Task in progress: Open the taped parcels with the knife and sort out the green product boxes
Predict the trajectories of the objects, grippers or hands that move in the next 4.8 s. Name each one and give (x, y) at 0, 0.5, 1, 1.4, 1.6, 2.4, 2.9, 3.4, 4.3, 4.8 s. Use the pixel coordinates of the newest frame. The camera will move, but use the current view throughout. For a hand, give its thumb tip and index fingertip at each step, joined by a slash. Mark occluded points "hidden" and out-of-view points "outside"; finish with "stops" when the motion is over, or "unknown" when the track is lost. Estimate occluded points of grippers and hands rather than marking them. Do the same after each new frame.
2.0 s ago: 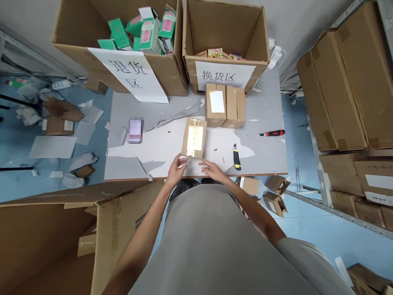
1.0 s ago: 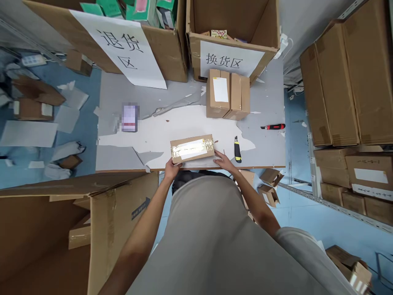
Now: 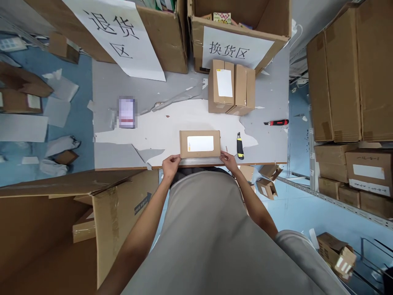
small taped cardboard parcel: (200, 144) (200, 140) (200, 147) (201, 148) (201, 148) (200, 144) (216, 146) (215, 143) (179, 142) (185, 141)
left hand: (180, 158)/(180, 157) (184, 156)/(184, 155) (182, 147)/(181, 148) (178, 151)/(179, 150) (185, 161)/(183, 150) (183, 151)/(182, 149) (220, 171)/(218, 157) (212, 161)/(212, 154) (162, 154)/(161, 150) (168, 153)/(165, 151)
right hand: (218, 156)/(217, 151) (217, 154)/(216, 153) (217, 144)/(218, 147) (224, 148)/(221, 146) (217, 157)/(217, 150) (216, 148)/(216, 153) (232, 148)/(231, 154) unknown

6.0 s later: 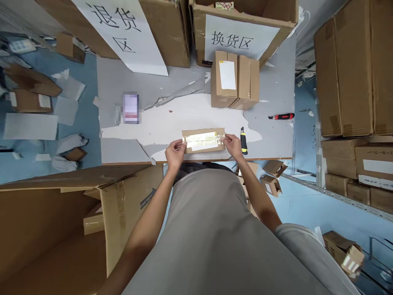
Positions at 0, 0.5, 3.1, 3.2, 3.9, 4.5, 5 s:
small taped cardboard parcel: (204, 140) (224, 142) (201, 139) stops
stack of cardboard parcels with white label: (235, 80) (235, 80) (250, 87) stops
torn grey strip of table covering: (177, 94) (177, 94) (177, 94) (177, 94) (179, 97) (184, 118) (191, 114)
left hand: (185, 142)/(184, 140) (236, 157)/(237, 145) (231, 105)/(228, 98) (211, 109)/(210, 103) (185, 95)/(181, 91) (185, 119)/(188, 122) (187, 116)/(189, 117)
right hand: (221, 136)/(222, 136) (239, 136)/(241, 140) (263, 106)/(262, 109) (244, 111)/(244, 112) (210, 111)/(211, 112) (206, 112)/(205, 111) (195, 113)/(194, 114)

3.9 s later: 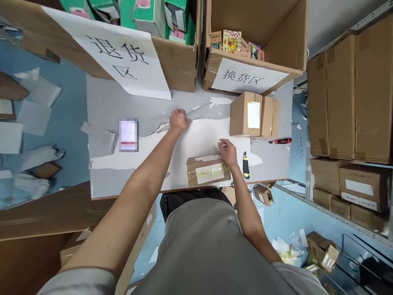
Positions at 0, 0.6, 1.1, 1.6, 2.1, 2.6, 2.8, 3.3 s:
torn grey strip of table covering: (183, 120) (188, 143) (198, 143) (205, 141) (207, 140) (200, 139) (197, 142) (188, 135)
left hand: (190, 120)/(186, 115) (191, 146)/(193, 148) (196, 149)/(197, 147) (194, 140)/(194, 134) (195, 122)/(198, 120) (178, 130)/(180, 132) (170, 146)/(171, 147) (178, 155)/(175, 148)
right hand: (219, 142)/(218, 141) (215, 143)/(213, 140) (204, 144)/(201, 144) (213, 147)/(210, 143) (216, 144)/(215, 140) (213, 142)/(212, 138) (213, 142)/(210, 138) (204, 144)/(204, 144)

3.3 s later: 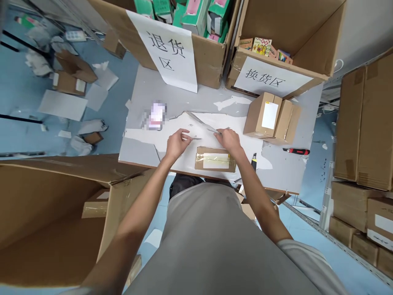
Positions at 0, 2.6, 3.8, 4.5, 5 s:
small taped cardboard parcel: (215, 160) (215, 160) (216, 159) (218, 162) (235, 163)
left hand: (190, 139)/(189, 133) (179, 165)/(185, 154) (199, 165)/(199, 164) (203, 160)/(201, 158) (240, 178)/(243, 170)
right hand: (215, 134)/(215, 134) (241, 168)/(239, 163) (232, 171)/(230, 166) (236, 162)/(234, 163) (254, 162)/(251, 164)

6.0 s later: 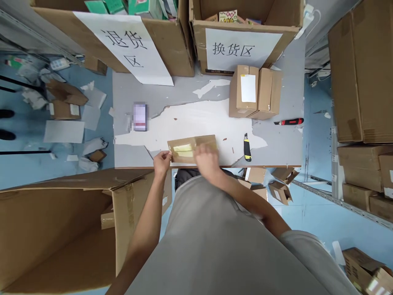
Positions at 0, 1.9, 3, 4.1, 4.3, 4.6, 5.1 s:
small taped cardboard parcel: (192, 149) (206, 145) stops
yellow and black utility knife: (247, 148) (247, 148) (196, 147) (223, 141) (238, 141) (243, 144) (241, 144)
left hand: (172, 152)/(171, 153) (209, 113)/(197, 100) (191, 150)/(192, 143) (191, 150)/(192, 143) (191, 150)/(191, 143) (191, 148)/(191, 142) (188, 148)/(187, 142)

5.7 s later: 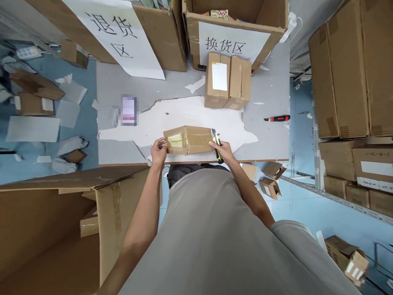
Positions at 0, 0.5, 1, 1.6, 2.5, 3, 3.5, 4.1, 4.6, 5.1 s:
small taped cardboard parcel: (189, 140) (212, 135) (212, 135) (211, 135) (210, 136) (200, 135) stops
yellow and black utility knife: (217, 147) (235, 133) (216, 143) (200, 143) (234, 136) (222, 140) (219, 138) (218, 141) (217, 139) (218, 143)
left hand: (168, 144)/(167, 139) (193, 136)/(193, 132) (200, 128)/(197, 127) (199, 128)/(197, 128) (195, 130)/(193, 123) (201, 138)/(196, 126) (204, 141)/(202, 130) stops
right hand: (208, 140)/(214, 146) (225, 131)/(229, 136) (214, 145)/(214, 141) (199, 145)/(201, 141) (232, 134)/(231, 134) (220, 142)/(219, 139) (218, 141)/(218, 134) (221, 147)/(219, 145) (218, 142)/(219, 137) (219, 147)/(220, 144)

